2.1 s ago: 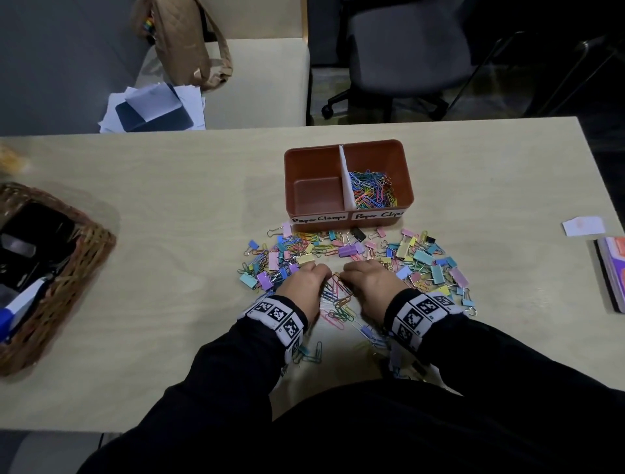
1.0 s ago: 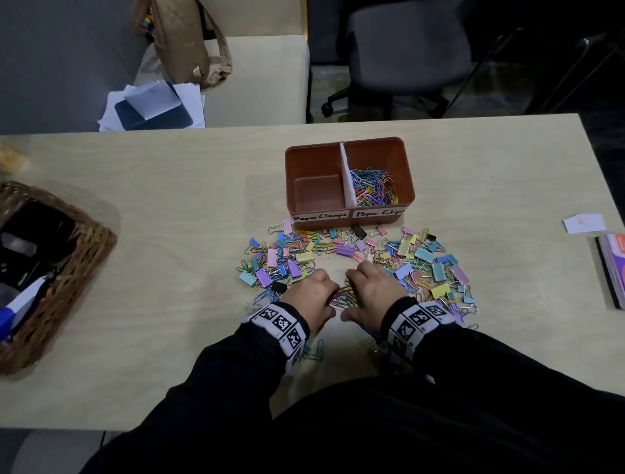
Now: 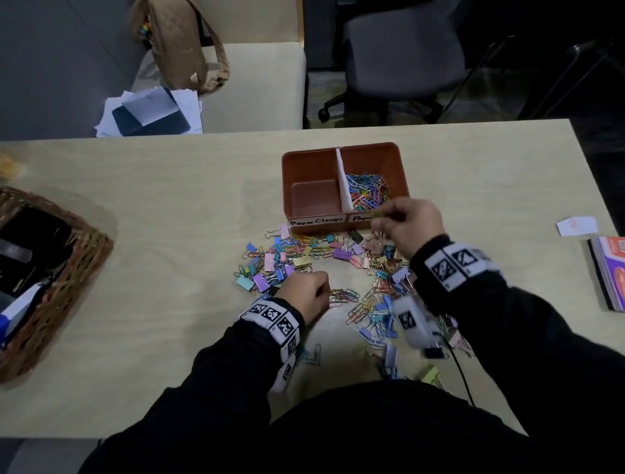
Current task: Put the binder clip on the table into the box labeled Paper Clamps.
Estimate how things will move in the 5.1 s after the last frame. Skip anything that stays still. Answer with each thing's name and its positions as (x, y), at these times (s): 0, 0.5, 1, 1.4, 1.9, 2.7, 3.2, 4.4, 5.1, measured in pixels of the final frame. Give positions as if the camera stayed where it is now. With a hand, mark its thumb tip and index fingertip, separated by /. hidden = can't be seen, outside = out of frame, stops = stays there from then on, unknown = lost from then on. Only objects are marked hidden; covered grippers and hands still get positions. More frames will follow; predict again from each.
bunch of colored paper clips: (371, 218) (377, 192) hidden hidden hidden hidden hidden hidden hidden
bunch of pink and red paper clips: hidden hidden hidden hidden hidden (348, 300) (316, 272) (311, 278) (318, 283)
bunch of colored paper clips: hidden hidden hidden hidden hidden hidden (333, 296) (351, 303) (343, 296)
left hand: (327, 290)/(327, 290) (349, 241)/(350, 244) (367, 183)/(370, 180) (345, 262)/(346, 259) (358, 318)/(353, 285) (335, 294)/(340, 289) (311, 273)/(312, 273) (304, 279)/(308, 279) (312, 284)/(313, 285)
right hand: (372, 223)/(371, 217) (379, 190)/(380, 177) (395, 254)/(394, 248) (377, 300)/(365, 290) (377, 298)/(362, 289) (370, 301)/(363, 293) (341, 310)/(338, 280) (356, 301)/(347, 269) (348, 312)/(344, 283)

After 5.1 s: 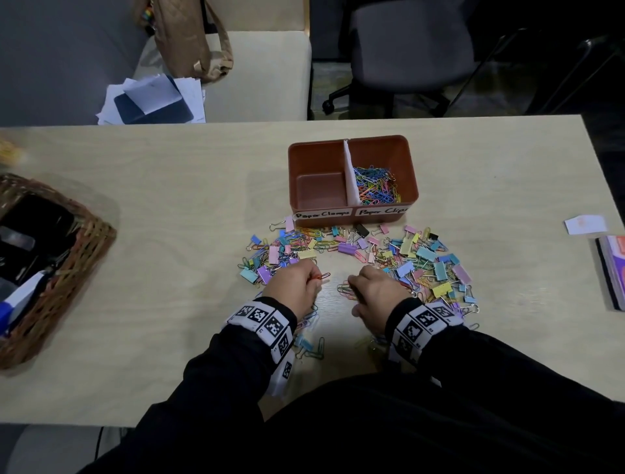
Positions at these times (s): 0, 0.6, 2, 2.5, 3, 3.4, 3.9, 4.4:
purple binder clip: (347, 249) (347, 249) (347, 249) (347, 249) (356, 272) (349, 290) stops
bunch of pink and red paper clips: (323, 277) (325, 275) (372, 175) hidden hidden hidden hidden hidden
bunch of colored paper clips: (348, 290) (339, 304) (401, 157) (377, 167) stops
left hand: (317, 277)/(318, 279) (320, 277)/(322, 278) (368, 171)/(377, 172) (337, 254)/(338, 256) (341, 283)/(338, 279) (337, 288)/(339, 280) (308, 280)/(319, 279) (340, 287)/(338, 271)
right hand: (353, 306)/(349, 277) (359, 307)/(349, 288) (413, 163)/(419, 154) (372, 238)/(370, 241) (370, 294)/(373, 287) (370, 277)/(362, 260) (376, 285)/(368, 286) (366, 307)/(366, 297)

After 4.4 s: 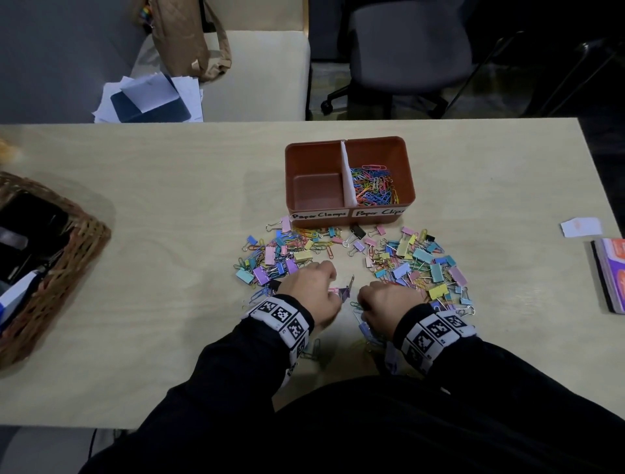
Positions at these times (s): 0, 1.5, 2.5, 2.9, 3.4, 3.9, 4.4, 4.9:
purple binder clip: (346, 291) (325, 263) stops
small bunch of paper clips: (363, 305) (378, 284) (383, 177) hidden hidden hidden hidden hidden
bunch of pink and white paper clips: hidden hidden hidden hidden hidden hidden (308, 315) (299, 302)
left hand: (336, 289)/(334, 272) (306, 293)/(314, 290) (326, 302)/(331, 288) (329, 289)/(330, 287) (299, 294)/(309, 274) (303, 312)/(292, 314) (304, 308)/(300, 302) (296, 294)/(306, 306)
right hand: (362, 308)/(362, 298) (376, 274)/(369, 282) (385, 175)/(381, 152) (362, 289)/(365, 283) (361, 306)/(351, 297) (330, 295)/(325, 289) (326, 307)/(323, 298) (372, 287)/(362, 300)

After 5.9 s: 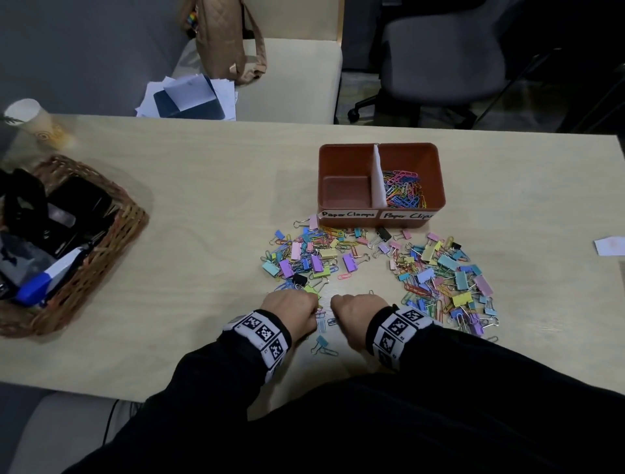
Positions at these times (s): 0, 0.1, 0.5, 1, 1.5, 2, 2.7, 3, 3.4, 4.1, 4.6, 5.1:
bunch of pink and white paper clips: (319, 313) (319, 313) (333, 267) (391, 197) (403, 169) (402, 180) hidden hidden hidden hidden hidden hidden
blue paper clips: (333, 321) (334, 319) (373, 277) (431, 213) (425, 188) (417, 166) hidden hidden hidden hidden hidden hidden
heap of pastel binder clips and paper clips: (302, 256) (302, 256) (302, 256) hidden hidden hidden (300, 258) (309, 270) (325, 289) (328, 292) (334, 302) (334, 302)
left hand: (313, 309)/(311, 307) (314, 307)/(311, 305) (332, 261)/(321, 279) (390, 182)/(400, 194) (417, 168)/(411, 177) (391, 175)/(404, 170) (288, 263)/(289, 242) (296, 274)/(297, 258) (302, 277)/(317, 280) (319, 254)/(330, 236) (324, 259)/(326, 261) (304, 271)/(309, 253)
right hand: (352, 325)/(341, 309) (354, 327)/(342, 307) (350, 325)/(344, 315) (436, 223)/(435, 231) (430, 183)/(420, 194) (418, 171)/(415, 179) (349, 291)/(308, 255) (348, 291)/(321, 271) (343, 275)/(313, 234) (340, 263)/(334, 247) (349, 264)/(350, 256) (356, 264)/(372, 269)

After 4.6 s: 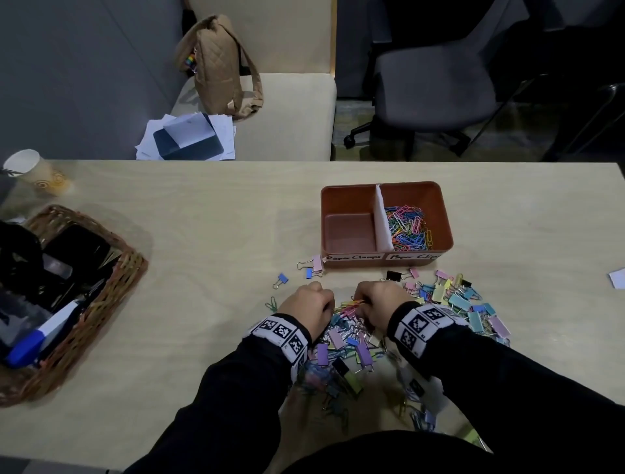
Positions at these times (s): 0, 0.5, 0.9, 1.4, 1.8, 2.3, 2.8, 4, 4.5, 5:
bunch of yellow and orange paper clips: (355, 304) (365, 307) (374, 308) (404, 248) (436, 227) hidden hidden hidden hidden hidden
small bunch of paper clips: hidden hidden (320, 307) (326, 294) (397, 232) hidden hidden hidden hidden hidden
bunch of pink and blue paper clips: hidden hidden hidden hidden hidden hidden (356, 324) (372, 304) (368, 300) (348, 316)
left hand: (331, 303)/(332, 304) (309, 315)/(314, 295) (313, 305)/(316, 302) (323, 301)/(327, 295) (395, 243)/(403, 229) (375, 250)/(381, 247) (326, 313)/(329, 302) (318, 310)/(326, 306) (324, 318)/(324, 310) (327, 319)/(328, 311)
right hand: (357, 307)/(357, 298) (364, 309)/(381, 315) (374, 307)/(381, 312) (407, 251)/(410, 255) (442, 217)/(439, 221) (412, 290)/(408, 292) (379, 305)/(375, 302) (372, 309)/(371, 308) (363, 308)/(361, 309) (356, 318)/(344, 308)

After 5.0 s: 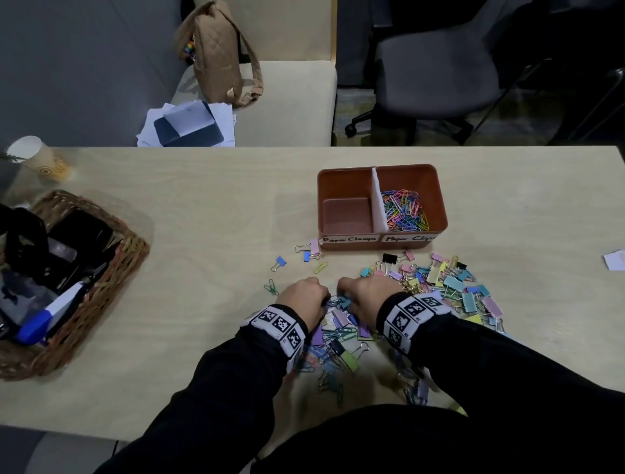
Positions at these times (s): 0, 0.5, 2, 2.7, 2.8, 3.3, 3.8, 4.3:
bunch of pink and blue paper clips: (345, 297) (349, 297) (416, 275) (447, 207) (437, 197) hidden hidden hidden
small bunch of paper clips: (319, 294) (319, 292) (399, 201) hidden hidden hidden hidden hidden
green paper clips: (271, 287) (271, 287) hidden hidden hidden hidden (272, 284) (282, 277)
left hand: (324, 300)/(325, 293) (317, 291)/(318, 292) (400, 213)/(402, 201) (363, 212)/(369, 212) (351, 224)/(356, 225) (293, 265)/(301, 262) (269, 291)/(280, 285) (288, 300)/(287, 300)
right hand: (352, 299)/(340, 289) (352, 299)/(349, 301) (391, 290)/(384, 274) (439, 201)/(435, 194) (427, 184)/(426, 186) (418, 193)/(420, 183) (341, 274)/(331, 271) (350, 291)/(338, 284)

